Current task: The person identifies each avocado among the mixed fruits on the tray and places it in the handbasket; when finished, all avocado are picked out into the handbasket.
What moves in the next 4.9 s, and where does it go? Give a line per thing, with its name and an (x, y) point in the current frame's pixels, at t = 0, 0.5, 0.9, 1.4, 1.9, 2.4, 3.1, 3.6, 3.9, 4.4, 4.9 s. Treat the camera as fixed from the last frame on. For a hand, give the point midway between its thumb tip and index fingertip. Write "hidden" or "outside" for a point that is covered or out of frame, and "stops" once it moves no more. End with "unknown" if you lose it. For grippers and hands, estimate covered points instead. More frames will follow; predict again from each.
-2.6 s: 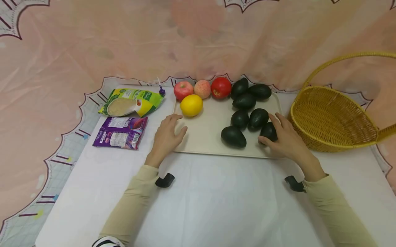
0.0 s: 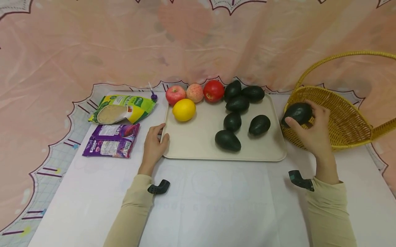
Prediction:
dark green avocado: (298, 115) (307, 116) (308, 115) (303, 117) (298, 119) (297, 121) stops
right hand: (292, 110) (304, 110) (305, 111) (301, 112) (294, 115) (292, 115) (296, 107) (277, 107) (264, 112) (254, 117) (253, 119)

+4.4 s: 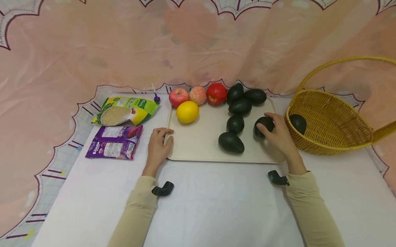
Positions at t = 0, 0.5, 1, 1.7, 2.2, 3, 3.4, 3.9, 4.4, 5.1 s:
dark green avocado: (264, 127) (262, 127) (264, 127) (268, 126) (277, 118) (295, 115) (307, 115) (316, 118) (320, 123) (320, 128)
right hand: (257, 119) (255, 121) (260, 123) (261, 121) (271, 112) (291, 106) (304, 107) (314, 110) (318, 114) (318, 117)

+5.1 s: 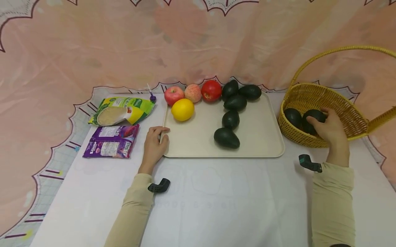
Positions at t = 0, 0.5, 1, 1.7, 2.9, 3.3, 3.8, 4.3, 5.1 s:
dark green avocado: (226, 138) (226, 138) (226, 138) (226, 138) (226, 138) (226, 138) (223, 141) (225, 142) (241, 128)
right hand: (312, 111) (308, 114) (307, 114) (306, 109) (251, 117) (227, 132) (216, 143) (218, 141) (233, 128)

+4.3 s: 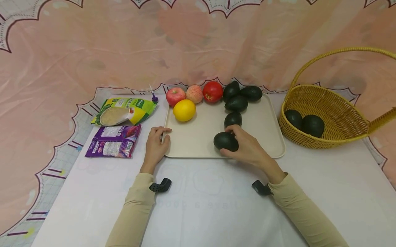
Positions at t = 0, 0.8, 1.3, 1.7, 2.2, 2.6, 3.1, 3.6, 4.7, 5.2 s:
dark green avocado: (226, 142) (242, 129) (262, 118) (281, 112) (299, 110) (314, 109) (324, 111) (332, 114) (338, 120) (337, 121)
right hand: (220, 141) (234, 128) (256, 116) (275, 109) (295, 105) (311, 105) (321, 106) (328, 109) (335, 113) (336, 113)

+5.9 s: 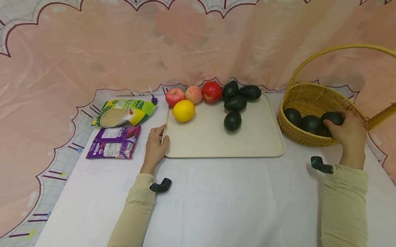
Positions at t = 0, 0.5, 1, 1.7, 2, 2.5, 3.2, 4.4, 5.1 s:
right hand: (329, 114) (325, 116) (327, 115) (320, 107) (306, 106) (283, 109) (270, 113) (224, 122) (231, 119)

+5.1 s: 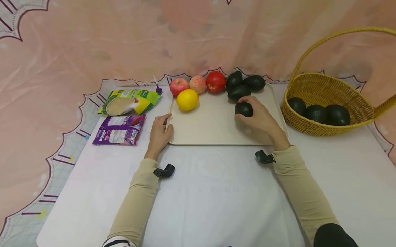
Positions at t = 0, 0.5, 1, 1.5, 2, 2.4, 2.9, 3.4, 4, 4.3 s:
dark green avocado: (244, 110) (260, 99) (281, 93) (294, 89) (303, 87) (306, 86) (307, 88) (302, 92) stops
right hand: (234, 108) (252, 94) (274, 86) (290, 82) (303, 79) (308, 77) (305, 79) (302, 84) (303, 87) (306, 86)

